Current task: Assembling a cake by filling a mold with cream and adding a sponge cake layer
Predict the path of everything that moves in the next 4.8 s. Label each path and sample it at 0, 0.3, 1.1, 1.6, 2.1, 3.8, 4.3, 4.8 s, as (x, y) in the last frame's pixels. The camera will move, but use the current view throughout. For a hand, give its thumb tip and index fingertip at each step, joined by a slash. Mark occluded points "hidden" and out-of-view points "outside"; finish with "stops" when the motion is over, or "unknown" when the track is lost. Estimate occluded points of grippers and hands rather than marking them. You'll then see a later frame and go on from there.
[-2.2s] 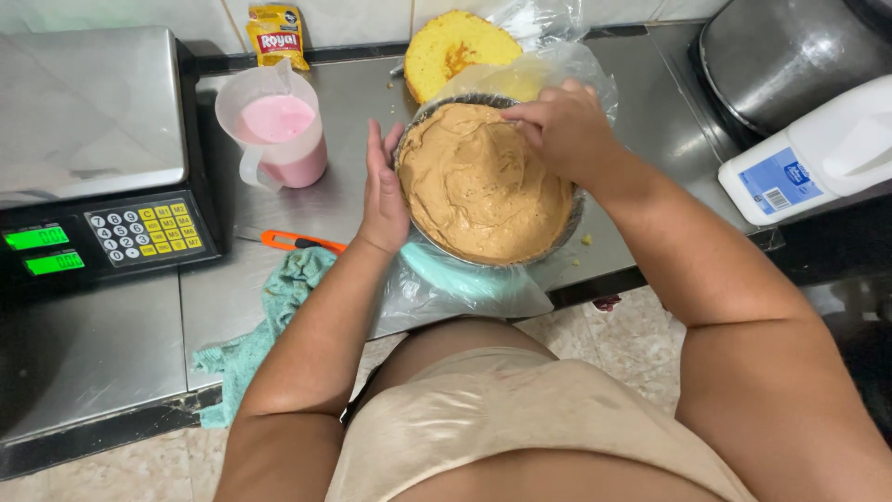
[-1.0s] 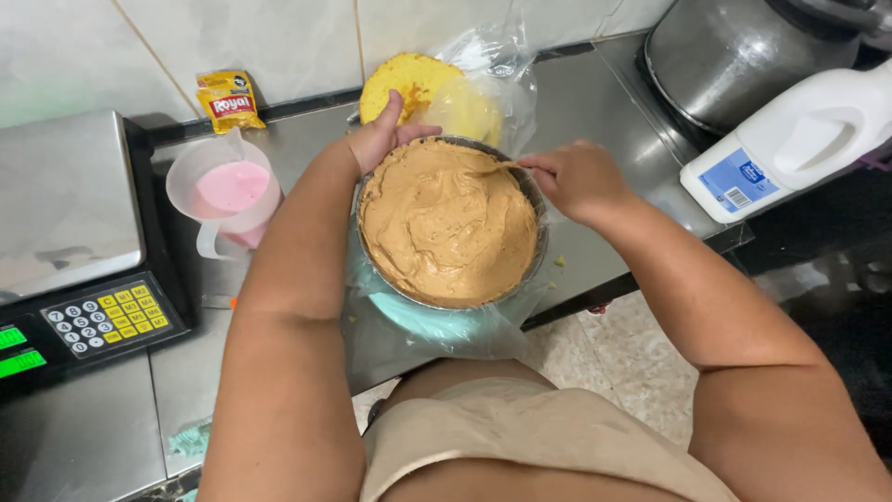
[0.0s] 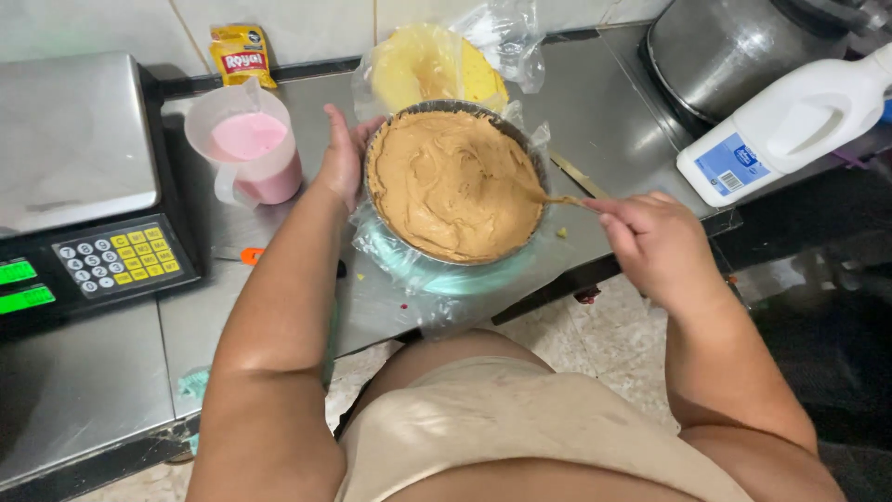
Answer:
round metal cake mold with plastic liner and caramel cream: (456, 183) (452, 182) (472, 170) stops
metal spoon: (560, 199) (567, 197) outside outside outside hidden outside outside
teal cloth: (195, 386) (195, 386) (303, 319) (271, 334) (281, 330) (290, 314) (303, 306) (305, 304)
left hand: (323, 110)/(388, 119) (323, 113)/(363, 111) (334, 320)/(304, 279) (325, 321)/(288, 292) (325, 321)/(293, 292) (321, 325)/(291, 295) (328, 327)/(304, 291) (328, 327)/(303, 292)
right hand: (602, 215)/(590, 208) (612, 218)/(602, 208) outside outside outside unknown

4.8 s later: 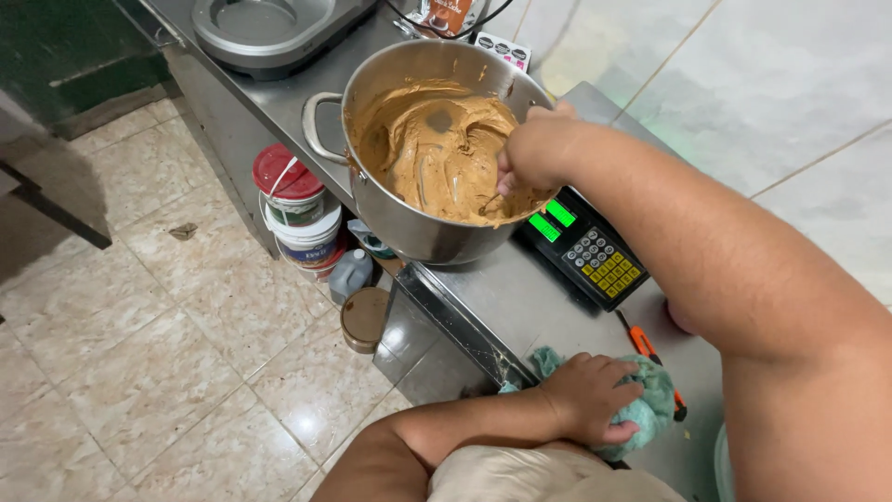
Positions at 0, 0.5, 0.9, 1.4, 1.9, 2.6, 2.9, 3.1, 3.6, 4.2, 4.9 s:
teal cloth: (638, 399) (617, 388) (615, 378) (586, 346) (608, 365) stops
left hand: (632, 428)/(640, 389) (612, 383)/(601, 365) (616, 380)/(619, 354) (593, 329)/(593, 313) outside outside outside outside outside outside outside
right hand: (501, 195)/(507, 189) (687, 266)/(648, 239) (618, 405)/(617, 401) outside/(714, 479) outside outside outside outside outside outside outside

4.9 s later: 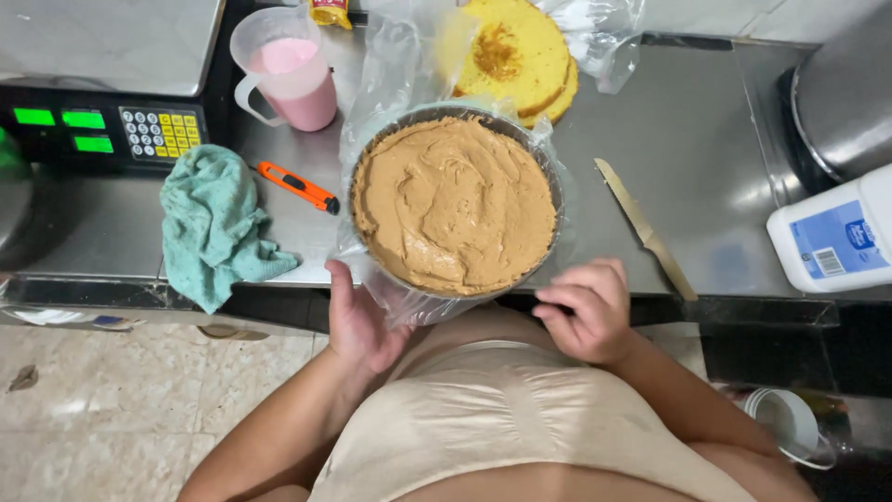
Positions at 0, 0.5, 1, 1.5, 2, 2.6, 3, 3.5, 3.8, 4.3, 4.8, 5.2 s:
round metal cake mold with plastic liner and caramel cream: (456, 204) (462, 202) (483, 210) (503, 210) (565, 154) (496, 174) (489, 163) (488, 161) (480, 159) (469, 163) (458, 167) (458, 167)
left hand: (323, 258)/(411, 241) (365, 264)/(436, 241) (329, 287)/(336, 259) (355, 153)/(385, 108) (394, 175)/(488, 173) (395, 268)/(476, 288) (378, 417)/(433, 383) (392, 230)/(405, 215) (400, 276)/(404, 233) (396, 279)/(410, 255) (444, 317)/(462, 292) (427, 302)/(447, 295)
right hand: (534, 307)/(536, 295) (547, 264)/(504, 255) (547, 260)/(521, 245) (586, 257)/(550, 229) (653, 218)/(615, 182) (561, 209)/(532, 208) (545, 213)/(529, 208) (550, 206)/(526, 213) (546, 212)/(543, 231) (572, 228)/(574, 232) (574, 183)/(594, 123) (555, 176)/(553, 148)

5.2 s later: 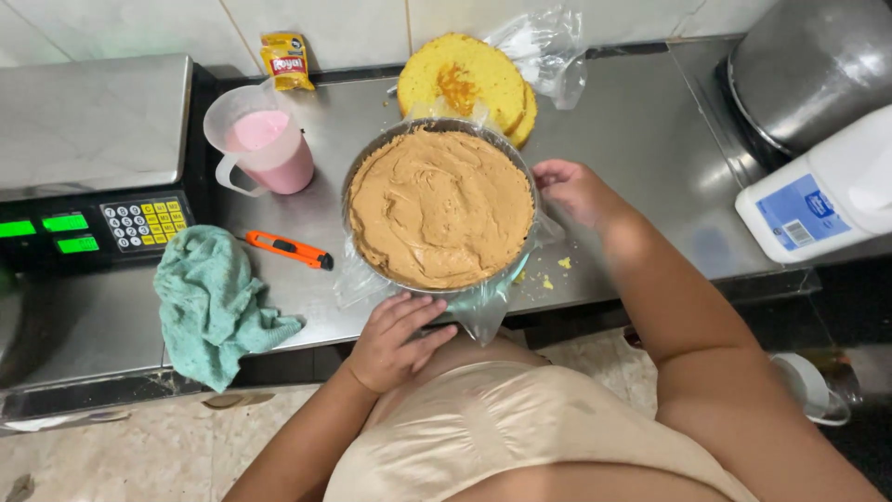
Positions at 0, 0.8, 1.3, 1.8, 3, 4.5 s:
round sponge cake layer with browned center: (460, 86) (460, 86) (460, 86) (460, 86) (471, 76) (624, 121)
ring-shaped sponge cake layer: (525, 119) (525, 119) (525, 119) (525, 119) (525, 119) (471, 101)
left hand: (435, 342)/(453, 331) (430, 278)/(346, 224) (353, 239)/(327, 168) (319, 222)/(320, 163) (360, 240)/(358, 216) (359, 242)/(360, 222)
right hand: (532, 195)/(525, 169) (510, 95)/(446, 112) (566, 142)/(509, 130) (573, 120)/(540, 126) (484, 56)/(498, 27) (484, 90)/(499, 75)

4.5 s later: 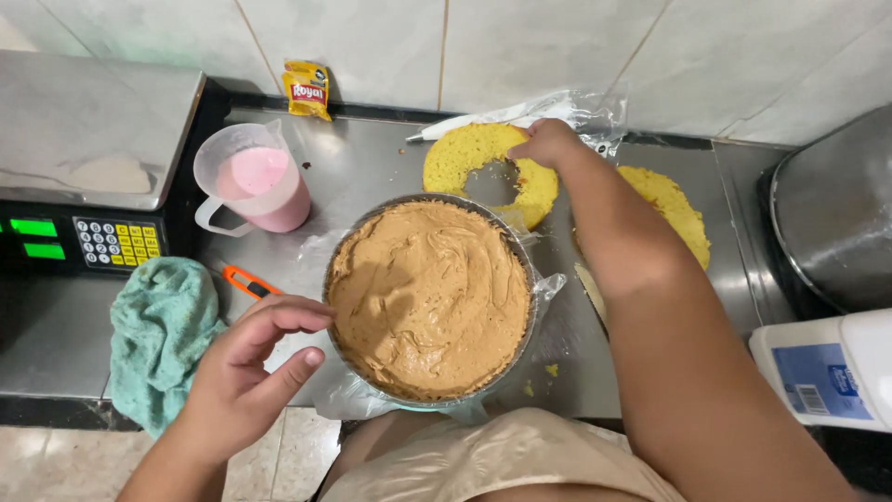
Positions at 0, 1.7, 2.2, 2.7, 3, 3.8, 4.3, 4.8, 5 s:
ring-shaped sponge cake layer: (489, 176) (464, 246) (404, 403) (408, 336) (410, 331) (412, 325) (409, 322) (408, 336) (414, 324)
left hand: (320, 350)/(328, 325) (429, 104)/(400, 84) (385, 275)/(371, 260) (387, 242)/(369, 228) (383, 239)/(372, 222) (435, 361)/(415, 251) (426, 368)/(413, 247) (423, 372)/(411, 243) (416, 372)/(403, 249)

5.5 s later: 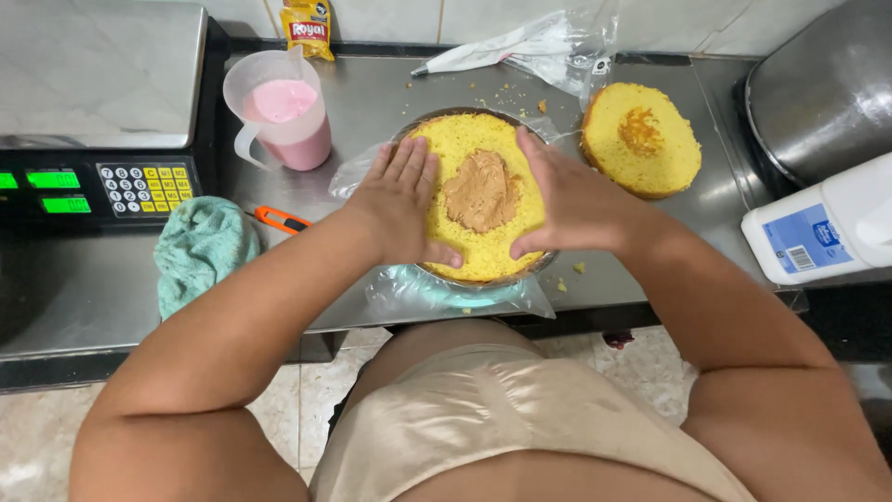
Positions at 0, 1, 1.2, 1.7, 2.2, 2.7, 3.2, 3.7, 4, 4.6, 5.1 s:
left hand: (470, 263)/(433, 162) (424, 289)/(406, 210) (430, 290)/(406, 212) (452, 241)/(431, 160) (448, 233)/(425, 158) (456, 236)/(430, 154) (470, 215)/(447, 141) (457, 249)/(436, 165) (439, 324)/(433, 225) (447, 335)/(436, 264) (451, 294)/(436, 236)
right hand: (511, 272)/(521, 135) (501, 368)/(449, 276) (500, 368)/(449, 276) (450, 212)/(429, 139) (481, 192)/(470, 127) (501, 216)/(496, 129) (495, 219)/(509, 142) (524, 275)/(536, 186) (545, 337)/(530, 249) (530, 338)/(509, 260) (518, 347)/(492, 263)

